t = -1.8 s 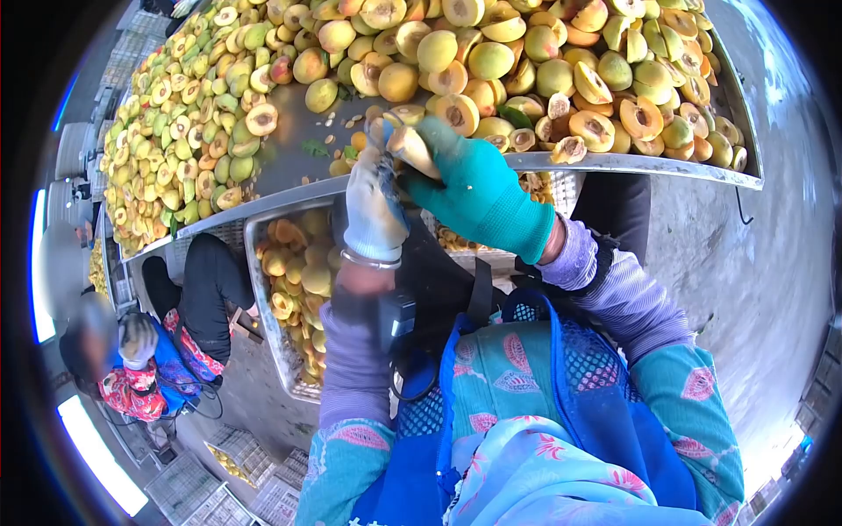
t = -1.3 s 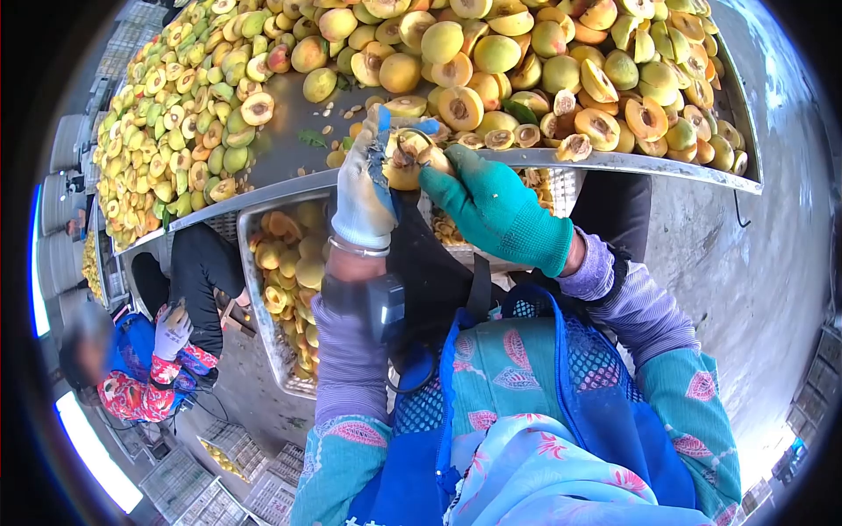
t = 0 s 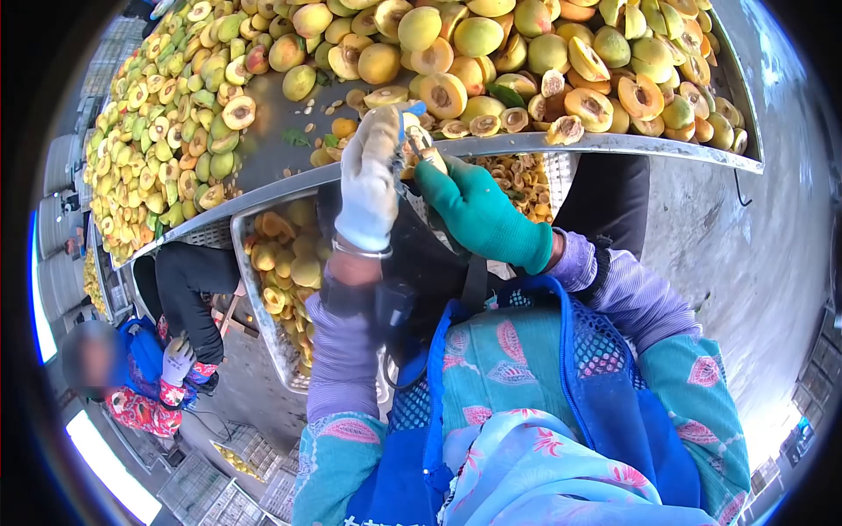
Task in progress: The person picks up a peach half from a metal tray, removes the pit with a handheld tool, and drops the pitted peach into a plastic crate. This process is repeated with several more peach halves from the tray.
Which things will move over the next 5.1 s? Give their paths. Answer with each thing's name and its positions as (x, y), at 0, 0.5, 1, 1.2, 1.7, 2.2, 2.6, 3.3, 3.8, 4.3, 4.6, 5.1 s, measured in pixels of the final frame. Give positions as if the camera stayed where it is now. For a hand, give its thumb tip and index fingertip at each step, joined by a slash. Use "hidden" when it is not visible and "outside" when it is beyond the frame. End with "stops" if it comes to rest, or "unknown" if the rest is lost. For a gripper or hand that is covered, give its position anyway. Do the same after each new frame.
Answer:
wooden-handled pitting tool: (429, 158) (442, 214) (482, 213) (487, 182) (392, 136) (419, 155) (425, 173) (348, 231) (386, 206) (441, 181) (408, 125) (384, 142)
yellow peach half: (412, 142) (435, 137) hidden hidden hidden hidden hidden hidden hidden hidden hidden hidden
yellow peach half: (345, 62) (345, 62) (345, 62) (338, 58) (369, 125) (415, 126) (437, 123) (365, 156) (370, 139) hidden hidden hidden
yellow-green peach half: (299, 83) (299, 83) (299, 83) (299, 83) (299, 83) (299, 83) (299, 83) (299, 83) (299, 83) (297, 83) (295, 98) (370, 130)
left hand: (386, 119)/(408, 107) (412, 95)/(449, 111) (285, 198)/(271, 198) (340, 59)/(311, 66) (332, 111)/(347, 91) (389, 82)/(407, 85) (413, 94)/(424, 75) (310, 134)/(341, 114) (309, 125)/(350, 109) (288, 99)/(271, 98) (264, 82)/(290, 67) (316, 110)/(345, 90)
right hand: (421, 167)/(420, 194) (434, 159)/(424, 218) (471, 172)/(462, 217) (483, 153)/(466, 200) (387, 154)/(401, 153) (411, 166)/(413, 176) (437, 146)/(432, 205) (362, 202)/(360, 263) (409, 171)/(400, 236) (432, 160)/(429, 199) (402, 145)/(416, 163) (377, 166)/(395, 167)

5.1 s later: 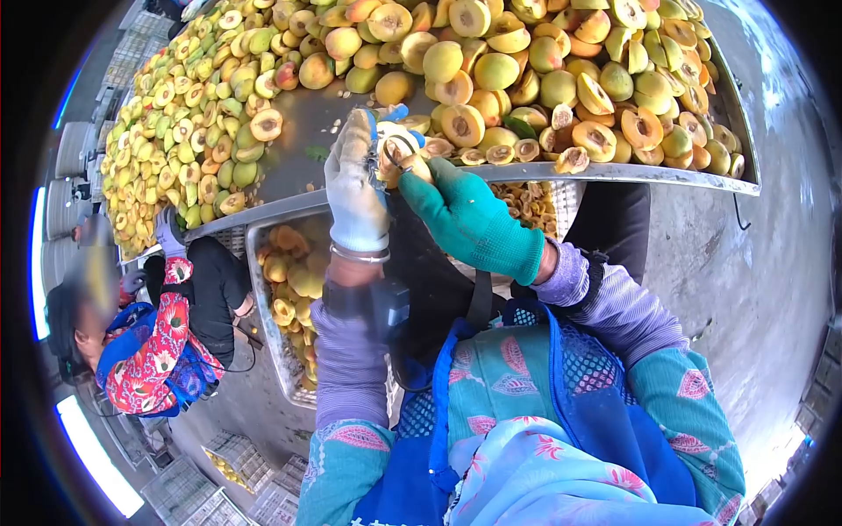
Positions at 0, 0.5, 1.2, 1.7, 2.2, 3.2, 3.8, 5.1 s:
wooden-handled pitting tool: (412, 163) (420, 167) (428, 167) (441, 168) (476, 146) (495, 183) outside (480, 161)
yellow-green peach half: (395, 153) (411, 148) (415, 143) (437, 137) (453, 128) hidden hidden hidden
left hand: (353, 128)/(378, 113) (387, 113)/(406, 111) (390, 112)/(408, 111) (429, 97)/(444, 99) (444, 99)/(461, 112) (286, 279)/(285, 284) outside (395, 121)/(420, 99)
right hand: (405, 183)/(420, 187) (407, 184)/(416, 186) (416, 184)/(416, 176) (426, 176)/(423, 183) (469, 162)/(451, 217) (484, 191)/(498, 239) outside (473, 190)/(490, 180)

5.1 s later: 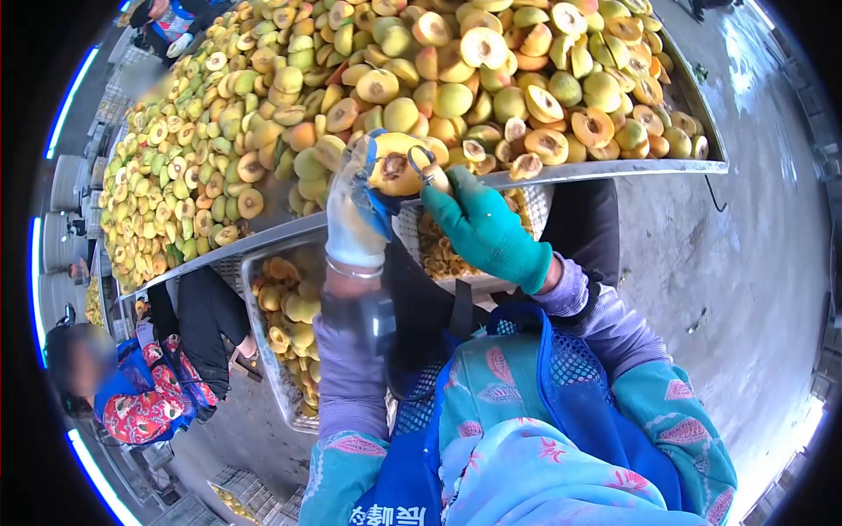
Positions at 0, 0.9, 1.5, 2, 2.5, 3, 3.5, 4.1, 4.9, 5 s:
wooden-handled pitting tool: (432, 175) (433, 195) (447, 220) (452, 219) (458, 255) (459, 224) (486, 204) (461, 204) (420, 239) (396, 246)
orange-yellow peach half: (399, 164) (428, 173) (443, 179) (458, 185) (315, 264) hidden hidden hidden hidden hidden
yellow peach half: hidden hidden hidden hidden hidden hidden (328, 176) (446, 193) (419, 214) (403, 220)
left hand: (360, 149)/(382, 129) (406, 147)/(409, 144) (430, 143)/(440, 143) (440, 140)/(455, 141) (309, 256)/(296, 246) (287, 174)/(271, 151) (331, 179)/(346, 165) (424, 166)/(446, 158) (397, 171)/(416, 191) (383, 175)/(405, 189)
right hand: (427, 200)/(444, 190) (421, 214)/(438, 205) (440, 204)/(437, 246) (448, 203)/(443, 244) (453, 240)/(460, 274) (455, 224)/(452, 270) (484, 219)/(479, 213) (453, 226)/(464, 208) (401, 253)/(396, 247) (382, 269)/(372, 276)

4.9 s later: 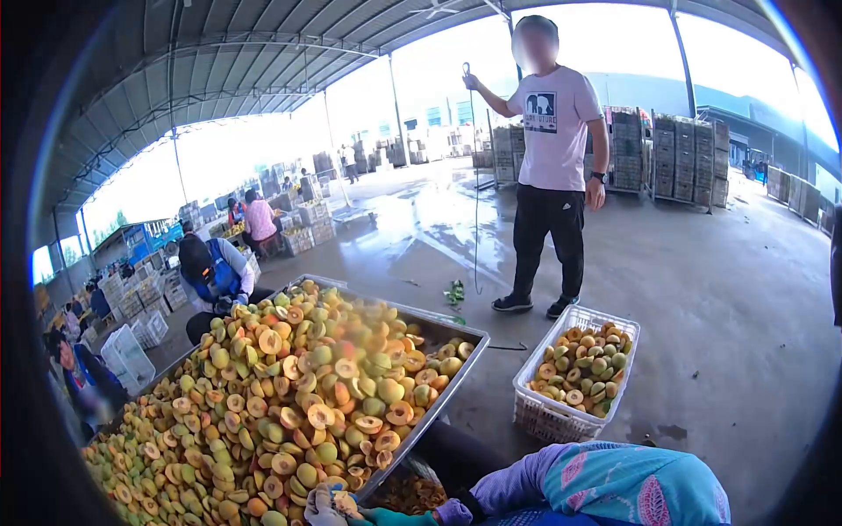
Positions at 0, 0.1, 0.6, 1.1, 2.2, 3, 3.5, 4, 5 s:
wooden-handled pitting tool: (353, 513) (342, 518) outside (401, 475) (580, 485) (579, 503) (530, 390) (489, 414) (384, 457)
yellow peach half: (343, 502) (337, 506) (306, 524) hidden (421, 463) (493, 419) (500, 416) outside hidden
left hand: (319, 488)/(333, 493) (313, 490)/(327, 493) (286, 517)/(297, 506) outside (423, 457)/(415, 447) (503, 416)/(499, 417) (508, 408)/(506, 407) outside (279, 509)/(266, 500)
right hand: (347, 520)/outside outside outside (404, 478)/(414, 501) (573, 496)/(580, 492) (572, 515)/(578, 511) (522, 401)/(520, 399) (555, 414)/(556, 414) (385, 471)/(385, 466)

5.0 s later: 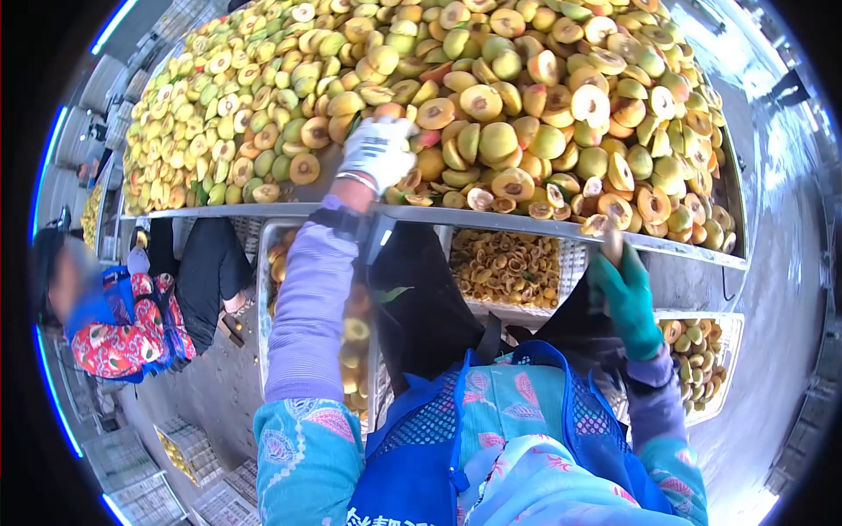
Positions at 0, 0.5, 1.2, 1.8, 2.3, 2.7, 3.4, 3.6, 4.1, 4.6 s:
wooden-handled pitting tool: (612, 246) (470, 207) (493, 226) (500, 238) (513, 270) (511, 275) (499, 218) (494, 220) (496, 234) (491, 281)
pale yellow peach half: (389, 116) (441, 193) (484, 218) (496, 217) (418, 237) hidden hidden hidden hidden hidden
yellow-green peach half: hidden (385, 173) (385, 173) (385, 173) (385, 173) (386, 167) (469, 201) (476, 204) (495, 213) (395, 236)
left hand: (413, 149)/(408, 127) (412, 175)/(440, 167) (486, 173)/(491, 177) (495, 172)/(508, 188) (395, 209)/(415, 200) (402, 166)/(375, 152) (453, 167)/(482, 171) (472, 160)/(489, 171) (505, 176)/(512, 191) (362, 211)/(393, 213)
right hand: (594, 259)/(597, 249) (469, 223)/(474, 226) (485, 243)/(491, 234) (492, 247)/(480, 263) (528, 256)/(517, 291) (508, 259)/(500, 285) (493, 238)/(507, 233) (489, 238)/(499, 231) (485, 247)/(470, 272) (504, 265)/(499, 302)

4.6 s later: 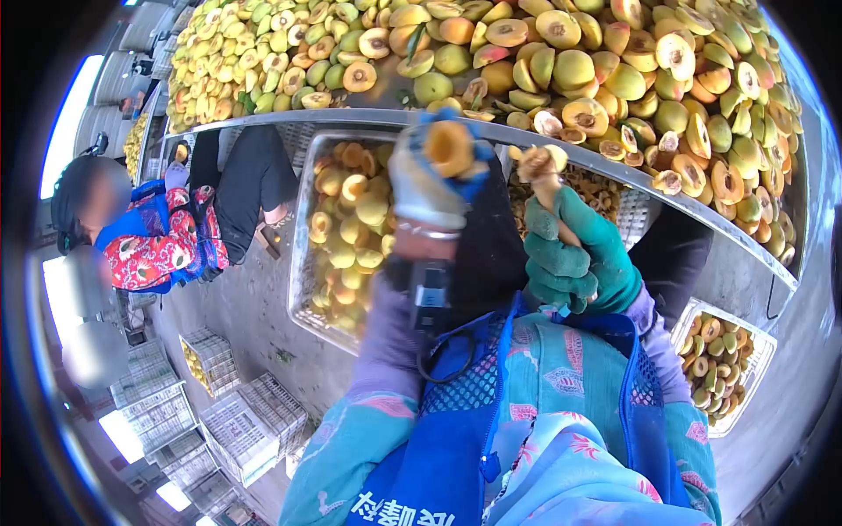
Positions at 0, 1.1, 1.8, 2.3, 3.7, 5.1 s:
wooden-handled pitting tool: (553, 204) (555, 130) (565, 144) (586, 152) (580, 190) (568, 159)
green-skinned peach half: (433, 88) (524, 113) (550, 121) (577, 131) hidden hidden
orange-fleshed peach half: (359, 76) (359, 76) (359, 76) (359, 76) (363, 71) (566, 138)
left hand: (415, 113)/(449, 119) (506, 69)/(544, 79) (550, 76)/(573, 96) (586, 91)/(597, 102) (384, 72)/(362, 55) (568, 94)/(579, 111)
right hand: (570, 189)/(557, 230) (548, 148)/(560, 153) (560, 156)/(559, 162) (580, 142)/(556, 179) (578, 182)/(564, 206) (562, 158)/(545, 190)

